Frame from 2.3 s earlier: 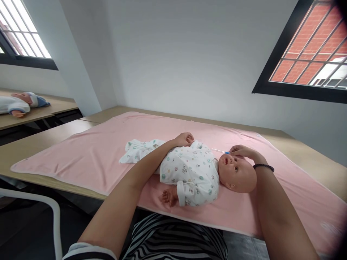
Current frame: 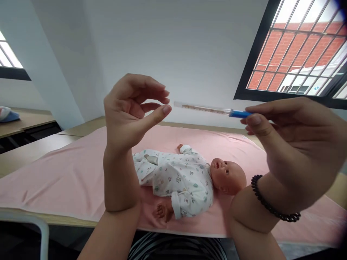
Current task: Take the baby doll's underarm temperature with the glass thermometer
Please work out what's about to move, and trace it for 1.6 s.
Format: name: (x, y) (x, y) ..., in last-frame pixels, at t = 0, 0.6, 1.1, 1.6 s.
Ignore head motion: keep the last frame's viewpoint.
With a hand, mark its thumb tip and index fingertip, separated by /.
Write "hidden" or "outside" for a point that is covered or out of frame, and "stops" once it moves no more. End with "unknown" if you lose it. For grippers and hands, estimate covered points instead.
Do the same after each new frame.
glass thermometer with blue end: (213, 110) (198, 111) (204, 113) (200, 110)
left hand: (174, 112)/(165, 93) (176, 114)/(178, 104) (176, 114)/(181, 114) (176, 112)/(179, 105)
right hand: (250, 113)/(249, 107) (232, 115)/(230, 114) (241, 106)/(237, 121) (230, 112)/(233, 116)

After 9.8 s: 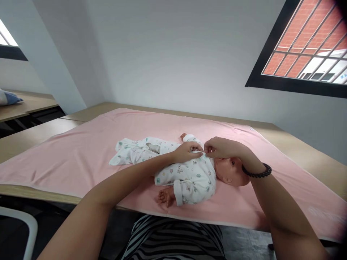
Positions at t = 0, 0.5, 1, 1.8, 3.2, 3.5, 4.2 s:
left hand: (203, 154)/(203, 154) (201, 155)/(199, 156) (195, 155)/(195, 156) (194, 150)/(188, 153) (192, 153)/(188, 155) (193, 151)/(188, 153) (176, 156)/(175, 155)
right hand: (210, 155)/(211, 156) (210, 156)/(211, 162) (209, 161)/(212, 162) (196, 164)/(188, 162) unknown

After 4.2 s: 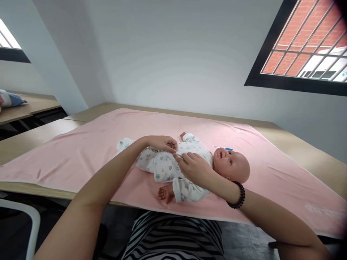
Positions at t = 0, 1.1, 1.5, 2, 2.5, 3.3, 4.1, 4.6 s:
left hand: (175, 154)/(174, 154) (176, 155)/(174, 153) (176, 153)/(174, 153) (171, 153)/(168, 152) (157, 174)/(162, 170) (167, 154)/(174, 151) (169, 141)/(169, 139) (170, 130)/(168, 128)
right hand: (182, 165)/(175, 155) (174, 167)/(173, 155) (176, 164)/(176, 157) (206, 153)/(199, 153) (207, 183)/(203, 185) (211, 158)/(206, 156) (202, 155)/(211, 157) (207, 149)/(210, 149)

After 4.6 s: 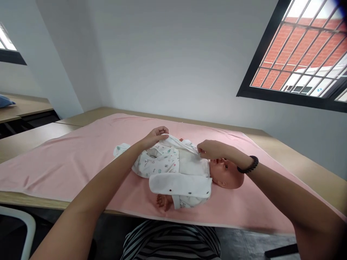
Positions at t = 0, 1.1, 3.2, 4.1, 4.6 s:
left hand: (169, 136)/(167, 134) (188, 150)/(188, 150) unknown
right hand: (205, 155)/(207, 155) (223, 157)/(224, 156) (207, 156)/(199, 155) (196, 150)/(192, 146) (198, 151)/(200, 150)

